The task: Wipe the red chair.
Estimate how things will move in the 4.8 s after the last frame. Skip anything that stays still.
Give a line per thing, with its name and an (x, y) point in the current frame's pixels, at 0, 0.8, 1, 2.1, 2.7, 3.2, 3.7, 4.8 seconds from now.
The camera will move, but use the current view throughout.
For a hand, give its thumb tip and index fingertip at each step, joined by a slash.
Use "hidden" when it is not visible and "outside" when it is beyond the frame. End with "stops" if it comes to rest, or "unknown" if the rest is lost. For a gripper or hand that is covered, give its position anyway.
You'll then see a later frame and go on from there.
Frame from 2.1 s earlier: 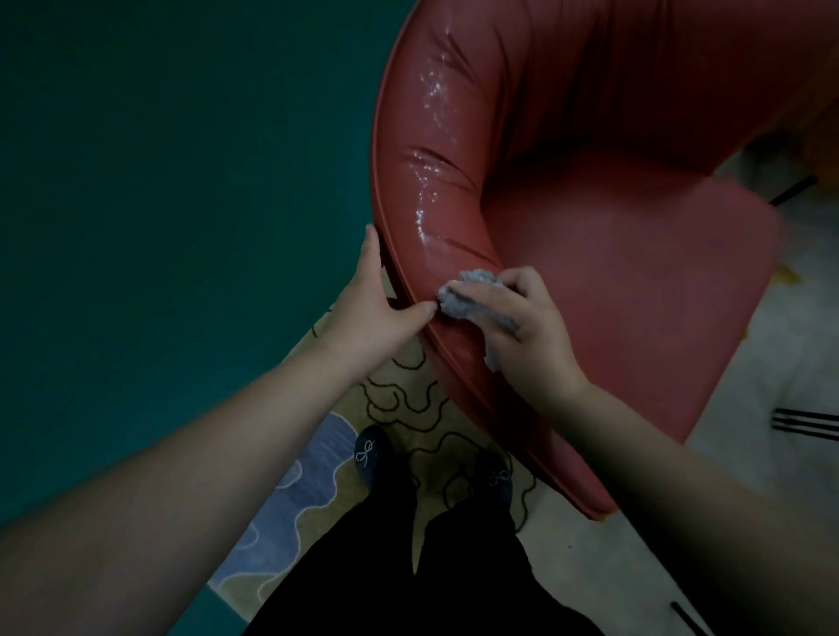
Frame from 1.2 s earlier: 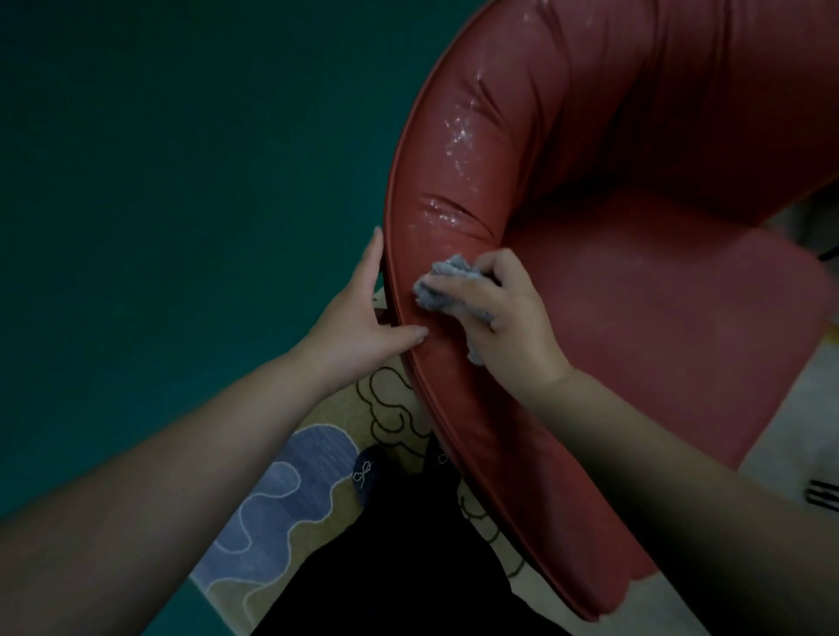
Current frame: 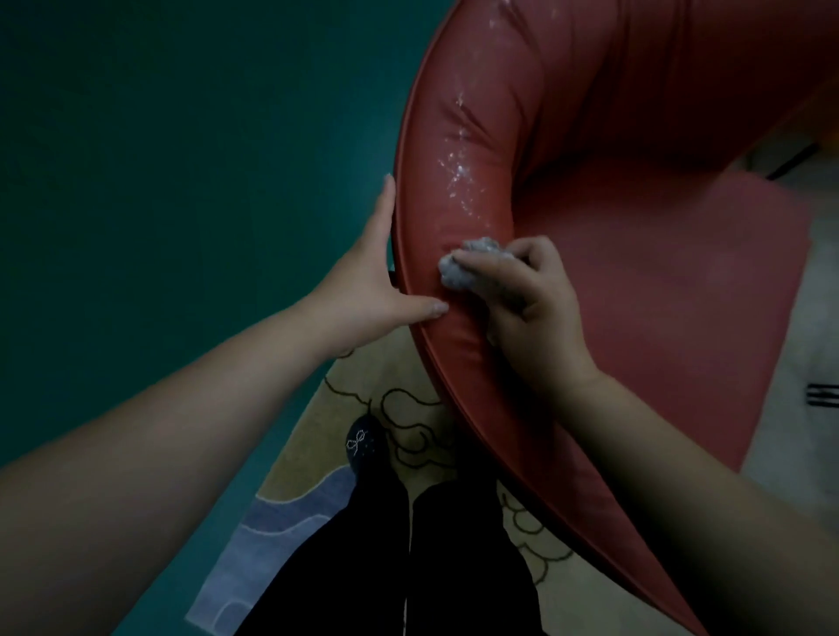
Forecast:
small grey-blue cloth: (469, 265) (461, 166) (460, 162) (475, 103) (491, 63) (496, 25) outside outside
left hand: (449, 307)/(389, 174) (445, 258)/(391, 143) (454, 226)/(396, 115) (456, 150)/(427, 41) (449, 147)/(437, 34) (466, 94)/outside (493, 40)/outside outside
right hand: (475, 284)/(461, 251) (467, 181)/(462, 144) (469, 170)/(460, 134) (490, 116)/(486, 72) (490, 74)/(492, 33) (509, 37)/outside outside outside

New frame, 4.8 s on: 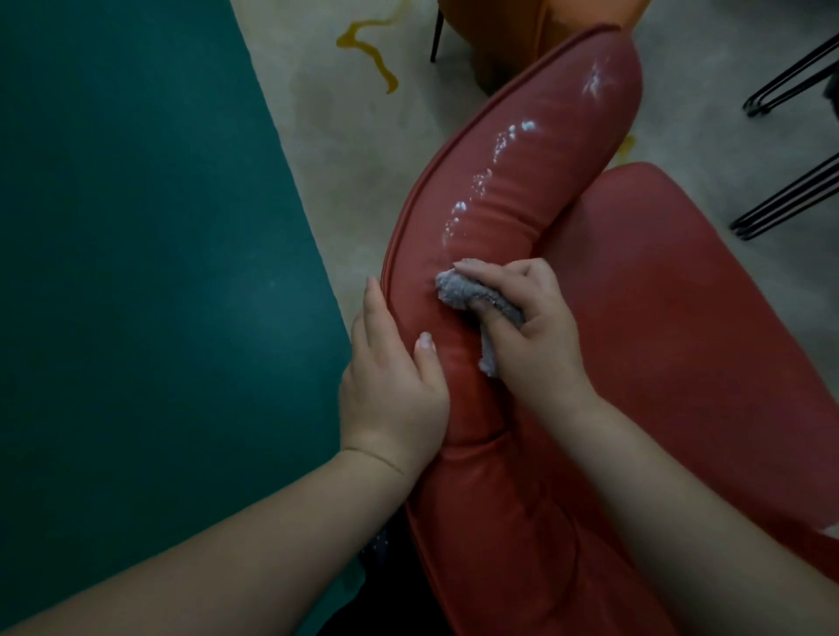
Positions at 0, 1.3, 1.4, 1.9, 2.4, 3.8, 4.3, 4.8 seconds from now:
small grey-blue cloth: (472, 295) (453, 241) (473, 170) (464, 193) (454, 247) (536, 223) (554, 132) (544, 100)
left hand: (426, 334)/(371, 272) (429, 331)/(372, 276) (430, 329)/(373, 274) (427, 329)/(371, 275) (427, 327)/(371, 274) (405, 195)/(412, 145) (468, 146)/(504, 67) (491, 99)/(562, 38)
right hand: (474, 298)/(460, 258) (460, 245)/(443, 210) (475, 183)/(469, 144) (470, 201)/(461, 167) (459, 263)/(444, 226) (533, 220)/(558, 184) (561, 126)/(592, 101) (546, 104)/(587, 88)

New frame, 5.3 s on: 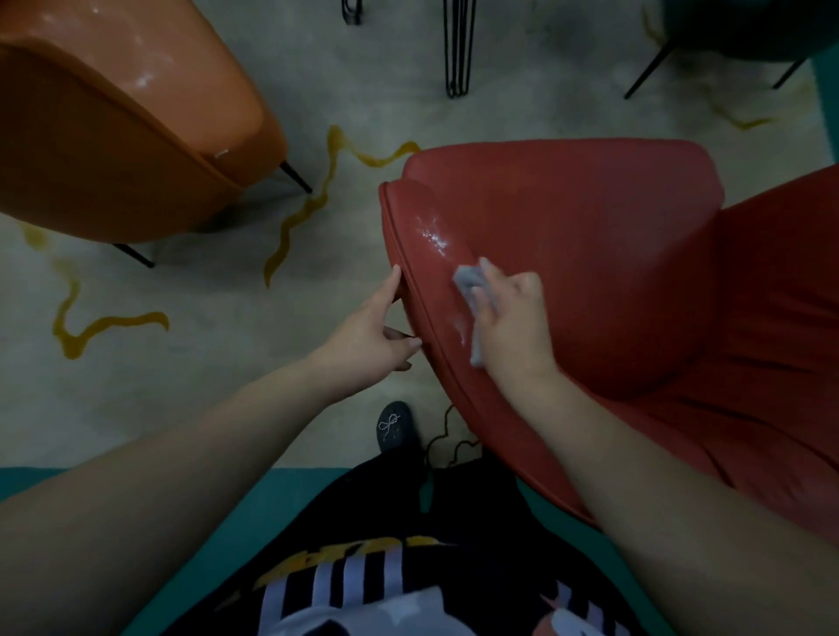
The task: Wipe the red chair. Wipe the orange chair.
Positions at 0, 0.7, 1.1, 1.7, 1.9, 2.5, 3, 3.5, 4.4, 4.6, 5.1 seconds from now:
small grey-blue cloth: (469, 288) (445, 275) (428, 258) (414, 209) (452, 217) (438, 217) (531, 317) (538, 338) (123, 218) (135, 188) (179, 28)
left hand: (420, 341)/(400, 257) (431, 323)/(386, 232) (431, 306)/(377, 217) (429, 308)/(382, 218) (430, 306)/(383, 216) (427, 308)/(384, 217) (400, 303)/(386, 243) (338, 391)/(320, 329) outside outside (36, 103)/(32, 60)
right hand: (477, 291)/(484, 257) (453, 278)/(460, 241) (435, 263)/(433, 223) (418, 210)/(410, 181) (456, 210)/(452, 190) (446, 221)/(439, 191) (539, 314)/(533, 281) (543, 337)/(537, 295) (115, 219)/(113, 177) (126, 186)/(127, 148) (171, 21)/outside

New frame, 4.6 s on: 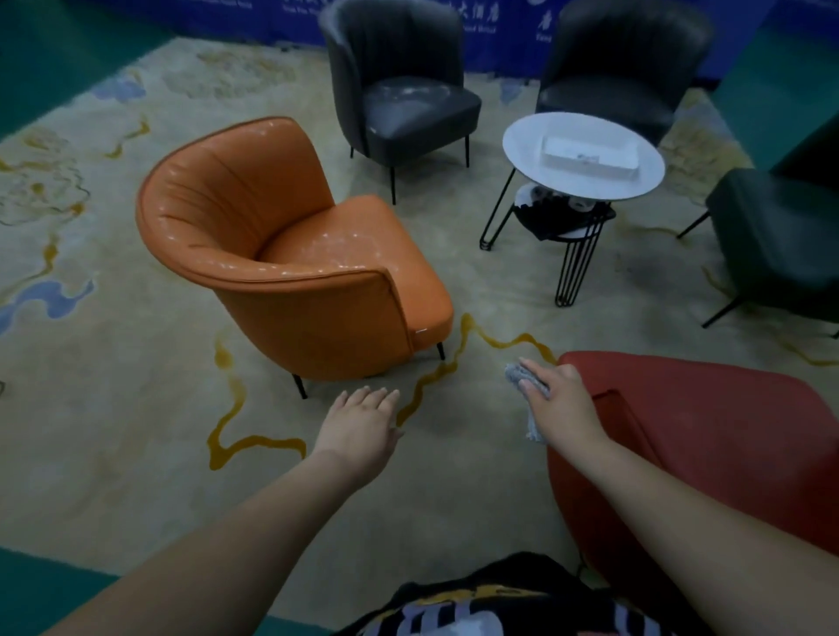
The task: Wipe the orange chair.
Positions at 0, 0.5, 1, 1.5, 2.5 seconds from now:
small grey-blue cloth: (524, 382) (523, 291) (504, 225) (491, 152) (377, 132)
left hand: (402, 420)/(396, 380) (439, 318)/(431, 293) (440, 253)/(433, 237) (435, 190)/(428, 180) (375, 182)/(351, 184)
right hand: (524, 381)/(522, 358) (523, 289)/(521, 275) (504, 224)/(499, 215) (492, 149)/(488, 144) (379, 131)/(368, 130)

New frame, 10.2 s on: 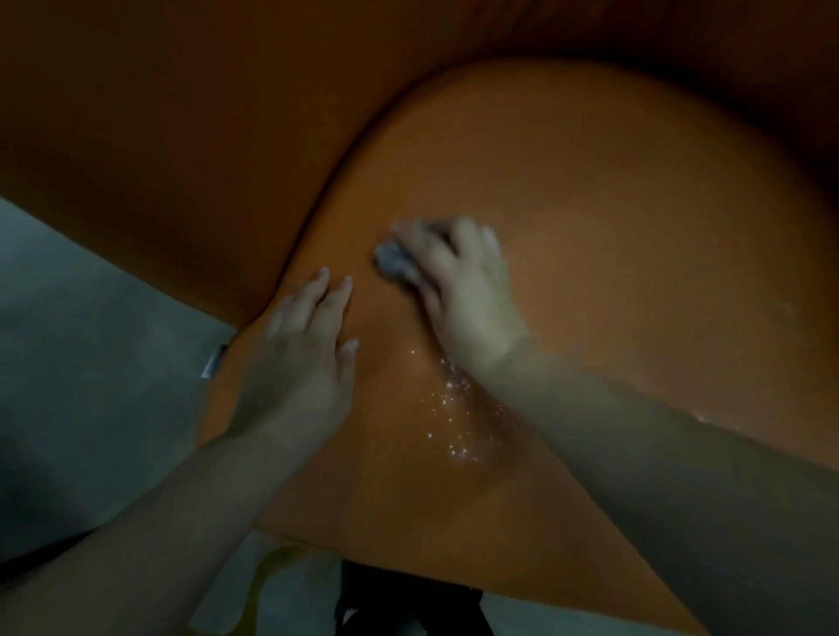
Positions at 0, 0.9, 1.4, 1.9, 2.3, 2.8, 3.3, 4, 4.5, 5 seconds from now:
small grey-blue cloth: (397, 260) hidden hidden (508, 389) (529, 418) (608, 390) (647, 413) (749, 393) (734, 329) (793, 289)

